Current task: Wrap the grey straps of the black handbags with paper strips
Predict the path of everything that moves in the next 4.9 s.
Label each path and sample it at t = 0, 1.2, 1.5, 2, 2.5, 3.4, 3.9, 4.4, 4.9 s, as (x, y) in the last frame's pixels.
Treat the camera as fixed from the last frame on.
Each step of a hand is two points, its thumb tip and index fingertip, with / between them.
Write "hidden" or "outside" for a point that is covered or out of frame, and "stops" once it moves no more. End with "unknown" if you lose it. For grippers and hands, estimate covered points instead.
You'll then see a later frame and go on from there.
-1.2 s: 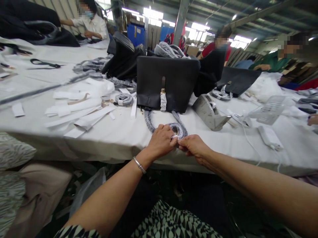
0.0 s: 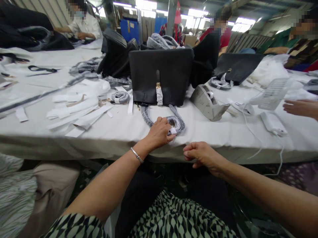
coiled grey strap with white paper band: (173, 125) (172, 115) stops
left hand: (174, 135)/(171, 131) (171, 122)/(167, 123) (171, 122)/(168, 123) (171, 122)/(167, 123) (169, 118)/(165, 122) stops
right hand: (185, 155)/(184, 152) (175, 128)/(176, 134) (177, 128)/(179, 133) (182, 125)/(181, 127) (174, 127)/(174, 125) (174, 125)/(174, 126) (175, 129)/(173, 129) (174, 126)/(174, 130) (173, 127)/(174, 128)

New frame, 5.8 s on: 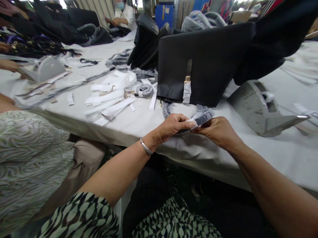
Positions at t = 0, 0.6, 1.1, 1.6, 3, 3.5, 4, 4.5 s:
coiled grey strap with white paper band: (200, 119) (206, 128) (203, 131) stops
left hand: (199, 124)/(191, 128) (206, 138)/(197, 137) (202, 144)/(198, 141) (204, 144)/(198, 140) (203, 145)/(198, 139) (202, 145)/(197, 139) (201, 139)/(197, 142) (203, 141)/(195, 141)
right hand: (191, 130)/(199, 132) (249, 124)/(246, 128) (290, 102)/(291, 112) (306, 96)/(300, 102) (204, 141)/(201, 149) (203, 142)/(202, 150) (201, 143)/(201, 151) (201, 148)/(207, 153)

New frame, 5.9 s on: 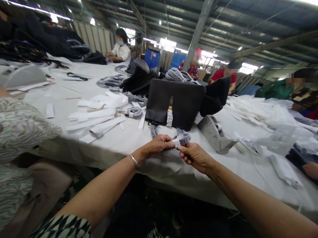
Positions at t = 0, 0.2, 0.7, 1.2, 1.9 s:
coiled grey strap with white paper band: (180, 139) (178, 136) (175, 135) (174, 133) (181, 144)
left hand: (177, 144)/(175, 147) (175, 141)/(173, 144) (171, 135)/(171, 140) (172, 135)/(172, 139) (179, 153)/(179, 150)
right hand: (177, 147)/(181, 150) (174, 142)/(179, 147) (173, 141)/(175, 147) (177, 151)/(177, 141) (180, 155)/(175, 159)

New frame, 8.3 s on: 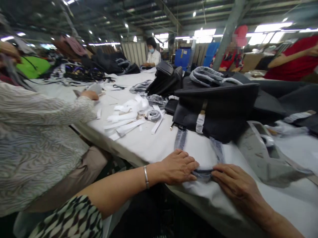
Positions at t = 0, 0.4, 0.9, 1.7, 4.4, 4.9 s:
coiled grey strap with gold clasp: (154, 115) (154, 115) (155, 114) (194, 162) hidden hidden
left hand: (196, 182)/(196, 166) (193, 179)/(193, 175) (191, 173)/(190, 172) (197, 178)/(195, 169) unknown
right hand: (217, 178)/(210, 175) (183, 135)/(181, 133) (156, 120)/(159, 118) (202, 172)/(194, 172) (145, 120)/(144, 119) (143, 114)/(144, 116)

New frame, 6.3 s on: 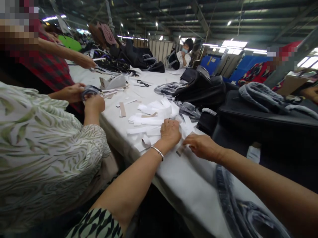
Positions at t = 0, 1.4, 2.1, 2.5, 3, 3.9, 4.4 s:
coiled grey strap with gold clasp: (256, 218) (256, 218) (269, 231) (287, 230) (280, 232) (282, 237) (269, 230)
brown-backed paper strip: (182, 148) outside outside outside outside outside outside
left hand: (175, 130)/(178, 125) outside outside outside outside outside outside/(274, 224)
right hand: (189, 145)/(183, 145) outside outside outside outside outside (285, 236)/(274, 233)

